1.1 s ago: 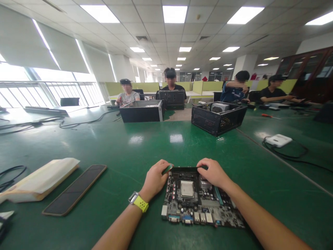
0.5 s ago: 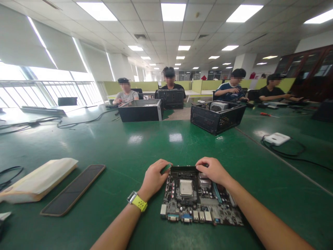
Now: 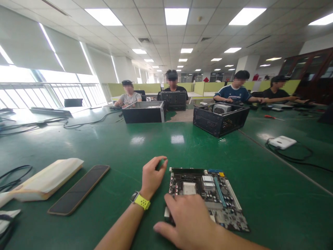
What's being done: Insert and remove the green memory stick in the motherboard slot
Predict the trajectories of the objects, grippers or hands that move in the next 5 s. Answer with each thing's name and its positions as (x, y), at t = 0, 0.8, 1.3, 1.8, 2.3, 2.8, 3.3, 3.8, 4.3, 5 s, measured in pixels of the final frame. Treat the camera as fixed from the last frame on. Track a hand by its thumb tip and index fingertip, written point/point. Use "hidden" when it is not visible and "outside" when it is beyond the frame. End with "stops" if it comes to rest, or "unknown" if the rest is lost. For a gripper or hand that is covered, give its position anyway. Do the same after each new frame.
black motherboard: (203, 197) (236, 159) (197, 199) (200, 199) (200, 199) (200, 199) (200, 199) (200, 197) (233, 162) (200, 197)
left hand: (166, 162)/(167, 160) (170, 166)/(171, 165) (175, 175)/(176, 167) (171, 172)/(174, 171) (172, 170)/(175, 170) (172, 170)/(175, 169) (169, 163)/(169, 161) (169, 164)/(170, 161) (170, 166)/(171, 163) (177, 173)/(176, 166)
right hand: (159, 222)/(170, 208) (213, 164)/(215, 167) (192, 176)/(189, 170) (199, 174)/(196, 175) (202, 171)/(198, 172) (202, 171)/(199, 172) (168, 215)/(175, 205) (157, 229)/(166, 213) (210, 168)/(212, 170) (195, 173)/(192, 159)

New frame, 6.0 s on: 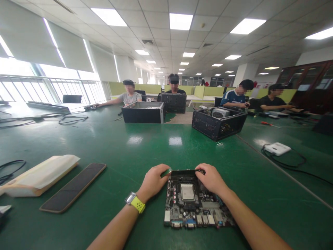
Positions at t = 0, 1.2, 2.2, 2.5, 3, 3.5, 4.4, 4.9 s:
black motherboard: (198, 199) (231, 160) (200, 201) (200, 201) (200, 201) (200, 201) (219, 176) (214, 181)
green memory stick: (184, 172) (216, 147) (185, 174) (184, 173) (183, 175) (183, 174) (200, 162) (200, 162)
right hand: (198, 172)/(195, 173) (210, 165)/(212, 168) (195, 173)/(193, 174) (195, 174)/(193, 175) (196, 174)/(194, 176) (197, 175)/(193, 176) (192, 184)/(193, 187) (190, 188)/(190, 192)

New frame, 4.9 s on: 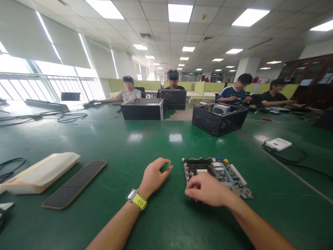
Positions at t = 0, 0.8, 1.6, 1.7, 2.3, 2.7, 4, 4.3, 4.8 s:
black motherboard: (214, 177) (199, 196) (199, 196) (199, 194) (224, 162) (194, 195) (198, 199) (198, 199) (215, 178)
green memory stick: (198, 160) (184, 171) (184, 170) (184, 170) (184, 170) (183, 170) (186, 172) (185, 171) (197, 159)
left hand: (171, 167)/(172, 164) (171, 173)/(171, 174) (169, 161)/(168, 161) (169, 161)/(168, 161) (170, 164)/(169, 162) (171, 176)/(172, 171) (172, 172)/(172, 173) (173, 169)/(171, 166) (166, 160)/(162, 165)
right hand: (190, 183)/(191, 188) (199, 170)/(197, 171) (155, 236)/(168, 215) (154, 231)/(165, 219) (200, 173)/(203, 175) (195, 170)/(191, 164) (201, 171)/(199, 173) (195, 171)/(194, 172) (185, 186)/(186, 187)

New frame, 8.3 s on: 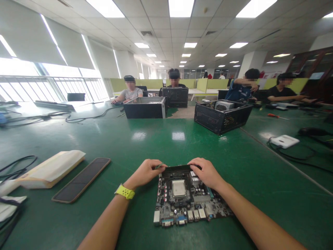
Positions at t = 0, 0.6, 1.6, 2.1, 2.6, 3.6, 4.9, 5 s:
black motherboard: (190, 194) (190, 194) (218, 153) (192, 193) stops
green memory stick: (178, 168) (179, 168) (205, 143) (178, 169) stops
left hand: (166, 168)/(170, 170) (166, 169)/(169, 170) (164, 159)/(163, 153) (165, 175)/(166, 164) (167, 168)/(170, 168) (163, 158)/(163, 157) (166, 169)/(165, 170) (166, 168)/(165, 170)
right hand: (192, 166)/(187, 167) (192, 167)/(187, 166) (201, 163)/(202, 164) (190, 169)/(187, 166) (194, 167)/(191, 168) (151, 220)/(160, 210) (191, 168)/(187, 168) (192, 166)/(188, 167)

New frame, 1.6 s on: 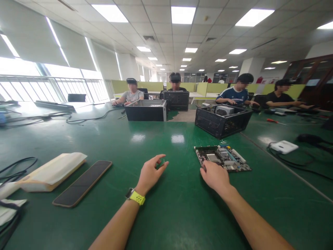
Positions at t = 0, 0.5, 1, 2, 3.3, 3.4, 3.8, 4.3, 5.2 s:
black motherboard: (221, 158) (195, 198) stops
green memory stick: (207, 148) (180, 173) (182, 172) (182, 171) (180, 172) (181, 172) (180, 171) (182, 170) (179, 169)
left hand: (167, 163)/(166, 157) (168, 179)/(168, 168) (170, 172)/(173, 172) (166, 162)/(166, 161) (168, 173)/(167, 174) (169, 172)/(168, 174) (168, 173)/(168, 174) (170, 171)/(169, 176) (168, 174)/(169, 170)
right hand: (203, 168)/(205, 169) (192, 174)/(189, 170) (197, 172)/(193, 173) (154, 225)/(163, 215) (193, 172)/(190, 172) (194, 171)/(190, 171) (195, 171)/(190, 171) (194, 171)/(190, 170) (178, 184)/(180, 182)

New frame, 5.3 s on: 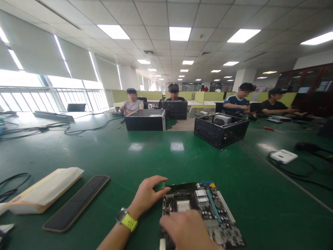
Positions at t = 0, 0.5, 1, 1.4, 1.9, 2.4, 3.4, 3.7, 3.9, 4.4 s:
black motherboard: (197, 215) (223, 170) (193, 215) (190, 217) (193, 216) (193, 216) (193, 216) (193, 216) (194, 213) (247, 162)
left hand: (168, 188)/(168, 182) (166, 182)/(165, 182) (170, 193)/(170, 182) (163, 193)/(167, 192) (164, 185)/(168, 184) (164, 186)/(168, 185) (166, 189)/(169, 182) (161, 177)/(159, 171) (160, 176)/(158, 172) (161, 178)/(160, 175)
right hand: (159, 237)/(167, 228) (208, 181)/(207, 183) (175, 222)/(169, 212) (190, 190)/(186, 187) (193, 183)/(189, 184) (196, 185)/(189, 183) (194, 185)/(189, 181) (160, 227)/(165, 206) outside/(151, 216) (234, 169)/(233, 165)

